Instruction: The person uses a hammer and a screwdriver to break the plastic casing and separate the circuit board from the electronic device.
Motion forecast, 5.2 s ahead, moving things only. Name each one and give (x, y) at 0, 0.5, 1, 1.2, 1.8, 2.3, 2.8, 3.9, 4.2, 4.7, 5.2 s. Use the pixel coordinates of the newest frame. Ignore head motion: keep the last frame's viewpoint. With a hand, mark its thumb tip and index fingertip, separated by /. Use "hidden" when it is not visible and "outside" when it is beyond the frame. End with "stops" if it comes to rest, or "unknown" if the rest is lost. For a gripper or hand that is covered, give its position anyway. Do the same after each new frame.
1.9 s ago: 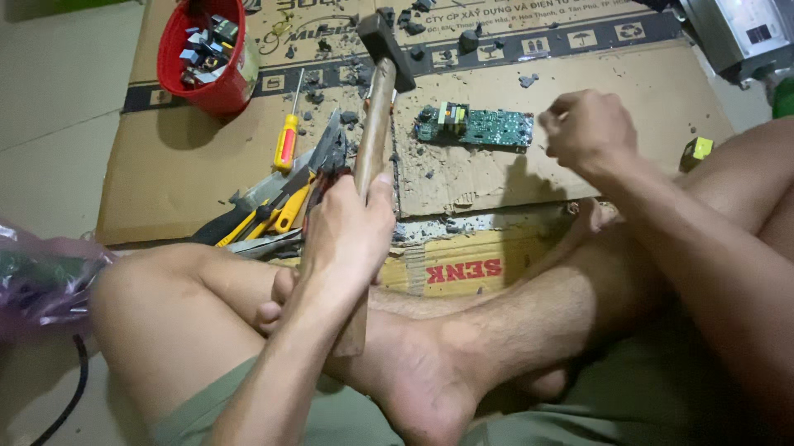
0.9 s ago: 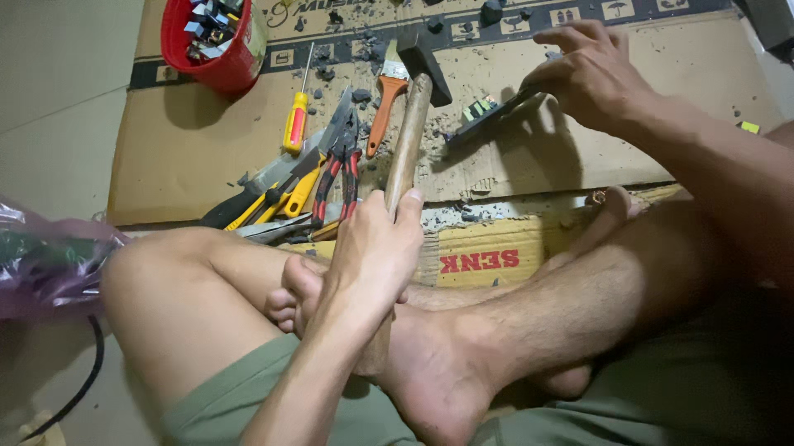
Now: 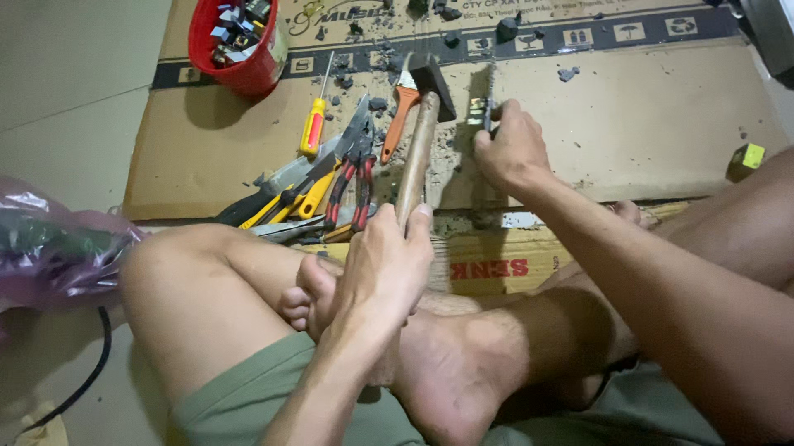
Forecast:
wooden-handled hammer: (413, 180) (462, 150) (359, 115) (347, 115) (277, 123) (265, 132) stops
green circuit board: (485, 109) (513, 106) (513, 98) (499, 108) (474, 147) (457, 163) (460, 160) (454, 151) (458, 148) (464, 140) (473, 145)
flat-head screwdriver with amber handle: (340, 232) (340, 232) (340, 232) (340, 232) (340, 232) (340, 232) (340, 232) (385, 192) (363, 203) (433, 165) (483, 141)
red and black pliers: (355, 171) (355, 171) (355, 171) (355, 171) (355, 171) (355, 171) (355, 171) (368, 158) (363, 153) (399, 135) (399, 135)
left hand: (417, 211)/(408, 238) (471, 192)/(458, 210) (375, 154)/(357, 151) (345, 148)/(341, 124) (285, 140)/(274, 137) (329, 177)/(320, 182) (325, 194)/(312, 197) (359, 226)/(347, 195) (359, 222)/(336, 221) (408, 164)/(402, 189) (437, 150)/(449, 166)
right hand: (485, 138)/(496, 125) (518, 128)/(518, 134) (508, 146)/(547, 133) (521, 153)/(539, 130) (518, 173)/(521, 155) (509, 174)/(506, 165) (501, 182)/(501, 153) (502, 162)/(505, 165) (470, 162)/(496, 146) (499, 145)/(498, 140) (503, 146)/(494, 146)

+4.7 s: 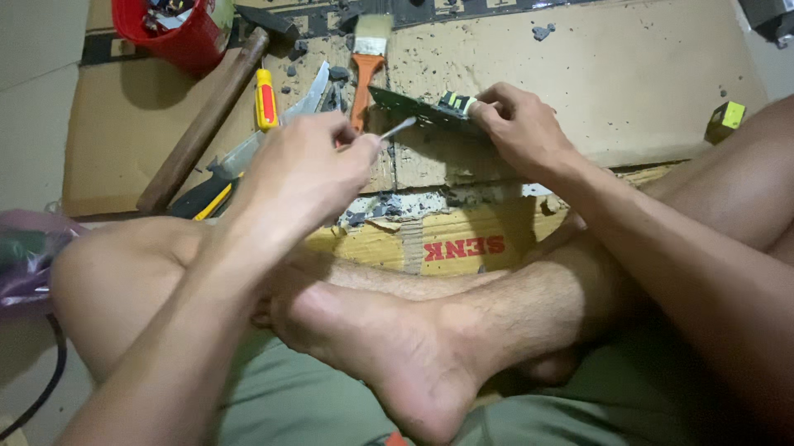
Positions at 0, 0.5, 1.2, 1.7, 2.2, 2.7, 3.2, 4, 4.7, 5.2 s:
green circuit board: (432, 110) (442, 115) (446, 107) (447, 104) (451, 98) (454, 92) (460, 97) (418, 124) (419, 132) (419, 115)
flat-head screwdriver with amber handle: (370, 141) (419, 115) (429, 74) hidden hidden hidden hidden (406, 149) (400, 171) (397, 151)
left hand: (365, 140)/(361, 168) (398, 122)/(415, 140) (410, 79)/(407, 89) (443, 96)/(411, 98) (438, 89)/(436, 128) (444, 100)/(422, 107) (451, 82)/(441, 116) (403, 165)/(411, 174) (398, 181)/(403, 194) (394, 160)/(397, 170)
right hand: (470, 114)/(470, 109) (474, 115)/(465, 116) (451, 144)/(473, 76) (452, 131)/(467, 112) (447, 122)/(469, 106) (446, 111)/(466, 101) (449, 114)/(469, 103) (461, 117)/(465, 118) (460, 93)/(465, 75) (452, 132)/(463, 116)

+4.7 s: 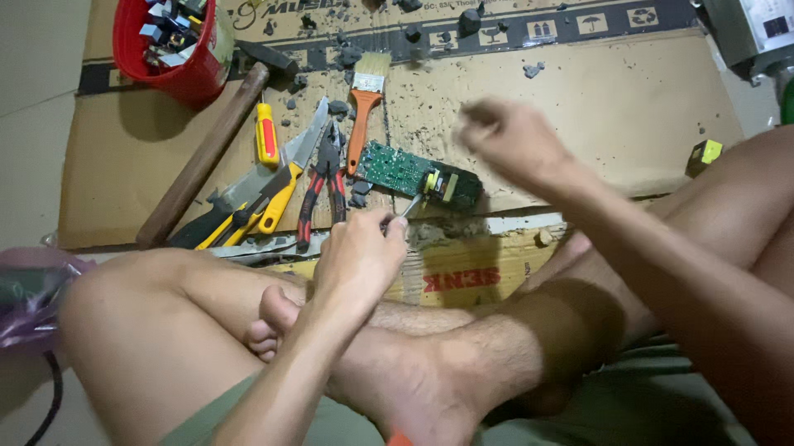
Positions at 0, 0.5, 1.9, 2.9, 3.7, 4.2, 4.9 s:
green circuit board: (419, 176) (419, 159) (425, 160) (419, 151) (421, 177) (442, 189) (421, 186)
flat-head screwdriver with amber handle: (402, 216) (399, 199) (421, 193) hidden (411, 195) hidden hidden
left hand: (400, 224)/(403, 232) (397, 206)/(398, 212) (420, 213)/(427, 216) (424, 207)/(427, 211) (412, 207)/(424, 209) (426, 195)/(408, 187) (427, 201)/(406, 214)
right hand: (458, 139)/(461, 120) (450, 174)/(459, 156) (451, 191)/(456, 158) (452, 182)/(458, 156) (446, 213)/(454, 194) (442, 220)/(451, 196) (440, 205)/(449, 202)

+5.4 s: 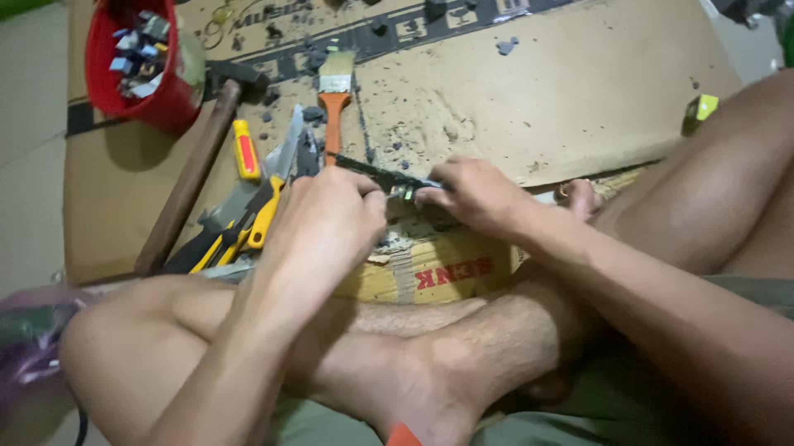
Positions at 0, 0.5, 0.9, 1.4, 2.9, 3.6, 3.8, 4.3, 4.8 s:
green circuit board: (392, 181) (414, 176) (421, 183) (410, 159) (405, 161) (461, 160) (471, 158) (469, 152) (481, 165)
flat-head screwdriver with amber handle: hidden hidden hidden (377, 203) (383, 240) (408, 238) (415, 238) (434, 236) (436, 244)
left hand: (374, 202)/(390, 224) (385, 172)/(388, 193) (408, 170)/(400, 177) (371, 214)/(378, 207) (377, 253)/(386, 243) (432, 233)/(438, 233) (444, 230)/(447, 224) (428, 244)/(442, 251) (432, 251)/(443, 258)
right hand: (422, 197)/(434, 196) (440, 184)/(442, 195) (441, 187)/(445, 195) (435, 187)/(445, 202) (402, 168)/(394, 174) (504, 133)/(425, 159) (523, 136)/(449, 159) (490, 124)/(454, 156) (523, 106)/(477, 152)

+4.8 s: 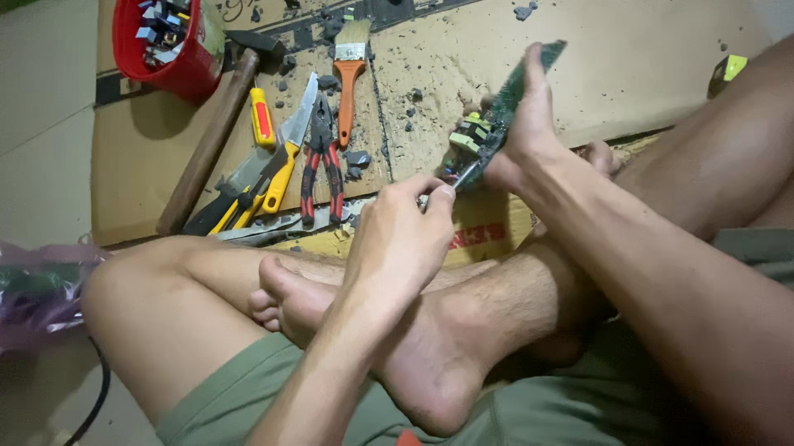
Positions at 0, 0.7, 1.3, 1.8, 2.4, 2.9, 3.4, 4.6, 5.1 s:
green circuit board: (499, 116) (496, 137) (478, 138) (478, 135) (480, 137) (480, 138) (481, 134) (475, 133) (473, 130)
left hand: (444, 193)/(456, 207) (445, 209)/(466, 205) (460, 218)/(452, 217) (459, 242)/(459, 197) (456, 220)/(457, 222) (463, 240)/(459, 207) (446, 194)/(455, 177) (440, 217)/(451, 218) (446, 209)/(449, 211)
right hand: (544, 51)/(495, 103) (543, 82)/(475, 120) (511, 86)/(443, 117) (507, 86)/(441, 118) (511, 86)/(445, 118) (512, 85)/(446, 118) (504, 83)/(442, 117) (520, 88)/(469, 124) (512, 88)/(457, 125)

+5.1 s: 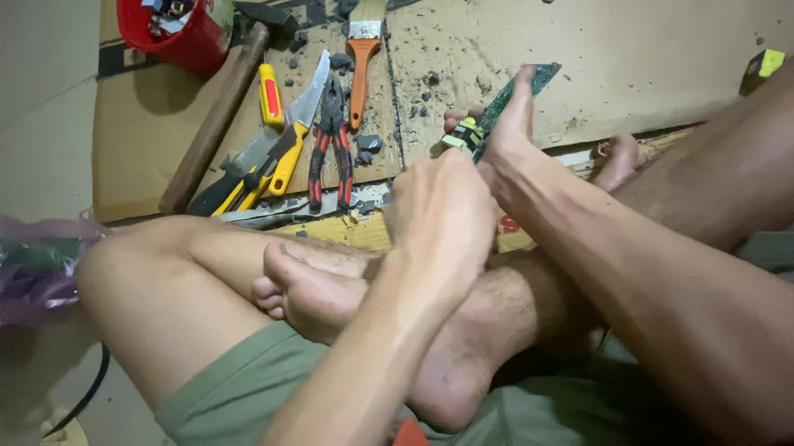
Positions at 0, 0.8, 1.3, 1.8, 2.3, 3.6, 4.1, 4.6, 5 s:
green circuit board: (493, 118) (503, 123) (510, 112) (511, 116) (517, 118) (478, 127) (471, 135) (470, 133) (475, 123)
left hand: (462, 201)/(465, 203) (462, 174)/(459, 195) (445, 178)/(470, 183) (453, 178)/(466, 198) (455, 193)/(457, 199) (463, 198)/(461, 201) (469, 205)/(464, 196) (460, 206)/(471, 199) (452, 206)/(458, 216)
right hand: (537, 74)/(476, 113) (587, 46)/(499, 87) (606, 44)/(525, 87) (554, 64)/(502, 72) (561, 103)/(528, 99) (556, 91)/(523, 101) (551, 101)/(520, 108) (542, 97)/(512, 103) (552, 86)/(520, 91)

